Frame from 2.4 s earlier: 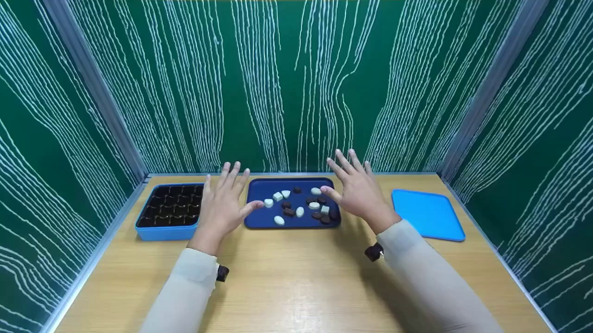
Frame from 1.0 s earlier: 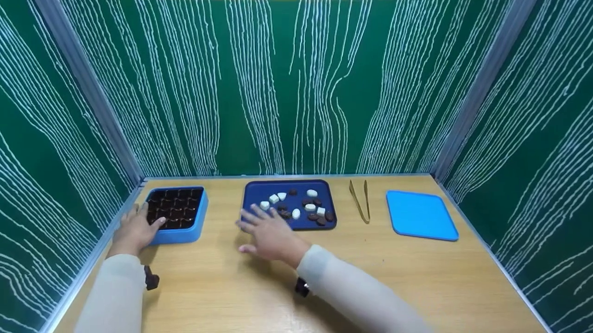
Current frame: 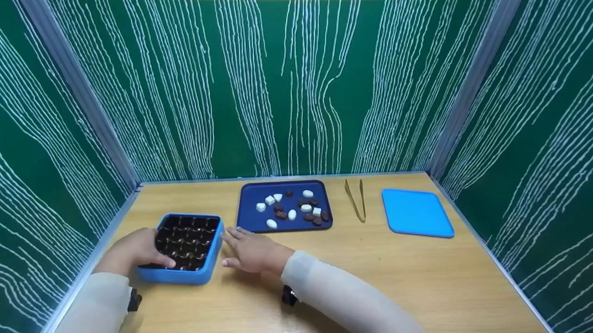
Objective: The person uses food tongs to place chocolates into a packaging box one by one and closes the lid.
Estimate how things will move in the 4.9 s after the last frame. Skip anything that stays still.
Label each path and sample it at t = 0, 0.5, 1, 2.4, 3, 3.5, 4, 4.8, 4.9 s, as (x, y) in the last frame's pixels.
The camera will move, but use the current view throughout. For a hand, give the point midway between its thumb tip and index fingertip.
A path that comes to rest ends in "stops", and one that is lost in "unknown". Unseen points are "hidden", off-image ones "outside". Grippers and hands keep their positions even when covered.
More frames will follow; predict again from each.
blue chocolate box with compartment insert: (184, 248) (204, 261) (238, 264) (287, 245) (286, 250) stops
metal food tongs: (357, 201) (357, 201) (357, 201) (357, 201) (351, 193) (350, 194) (344, 191) (326, 203) (327, 202)
left hand: (182, 248) (184, 268) (220, 270) (274, 249) (276, 236) (276, 242) stops
right hand: (232, 246) (246, 255) (279, 255) (323, 221) (363, 202) (366, 206) (363, 196) (344, 198) (344, 198)

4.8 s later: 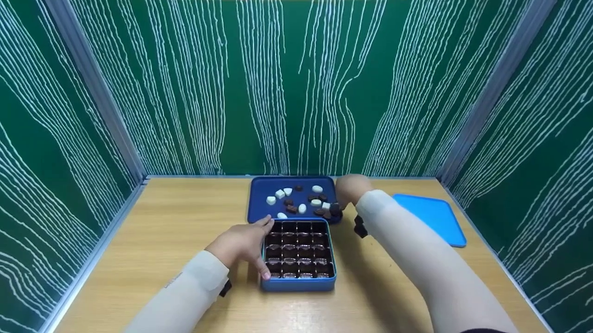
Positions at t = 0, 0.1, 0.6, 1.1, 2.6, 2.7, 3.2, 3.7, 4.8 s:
metal food tongs: (339, 206) (340, 206) (340, 208) (339, 209) (322, 219) (322, 221) (320, 225) hidden hidden
dark chocolate piece: (335, 212) (335, 212) (335, 213) (336, 214) (320, 227) (321, 228) (319, 231) hidden hidden
right hand: (357, 202) (357, 202) (356, 202) (354, 204) (340, 214) (338, 213) (332, 209) unknown

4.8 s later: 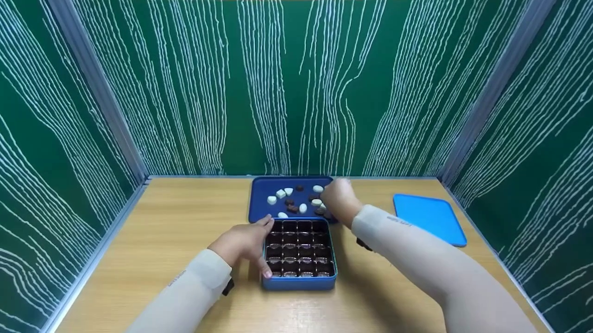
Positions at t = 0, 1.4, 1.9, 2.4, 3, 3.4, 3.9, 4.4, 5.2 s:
metal food tongs: hidden (330, 204) (331, 204) (322, 220) (320, 227) (319, 228) (331, 203) (335, 208) (338, 209)
dark chocolate piece: hidden (322, 211) (322, 210) (319, 226) (319, 233) stops
right hand: (348, 198) (351, 200) (353, 201) (341, 206) (333, 213) (335, 216) (349, 200) (353, 204) (355, 206)

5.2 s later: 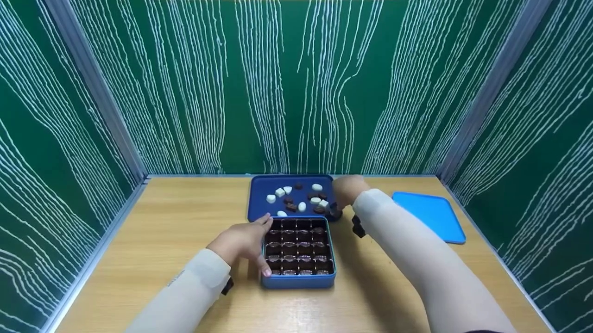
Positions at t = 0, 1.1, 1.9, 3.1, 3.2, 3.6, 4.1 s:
metal food tongs: (337, 207) (311, 212) (305, 226) (326, 201) stops
dark chocolate piece: (333, 213) (307, 221) (304, 231) stops
right hand: (354, 203) (332, 208) (316, 214) (345, 195) (344, 196) (345, 197) (348, 200)

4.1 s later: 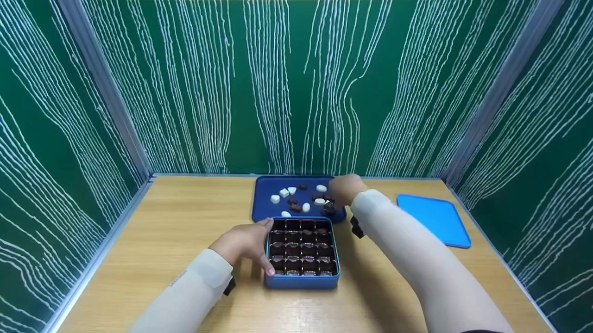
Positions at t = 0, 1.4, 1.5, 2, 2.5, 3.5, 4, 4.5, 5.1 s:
metal food tongs: (332, 203) (297, 218) (296, 218) (293, 226) (298, 214) (334, 197) (336, 199) (338, 200) (301, 204)
dark chocolate piece: (327, 211) (294, 225) (294, 226) (293, 232) stops
dark chocolate piece: hidden hidden hidden hidden hidden (328, 197) (331, 201) (335, 204) (295, 210)
right hand: (352, 202) (314, 211) (313, 212) (306, 215) (317, 204) (352, 190) (353, 194) (357, 192) (322, 200)

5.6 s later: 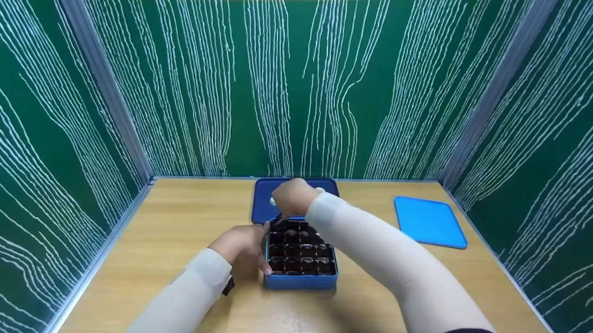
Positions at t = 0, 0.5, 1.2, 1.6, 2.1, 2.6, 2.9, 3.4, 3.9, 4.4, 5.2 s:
metal food tongs: (280, 217) (277, 227) (281, 218) (316, 211) (343, 207) (339, 208) (340, 209) (336, 214) (328, 234) (323, 240) (330, 200)
white square chocolate: (331, 211) (331, 211) (331, 211) (331, 211) (331, 211) (332, 212) (332, 212) (327, 220) (322, 240) (322, 246) (322, 246)
right hand: (300, 212) (292, 212) (303, 213) (335, 207) (359, 204) (355, 204) (355, 206) (354, 212) (348, 229) (340, 229) (347, 194)

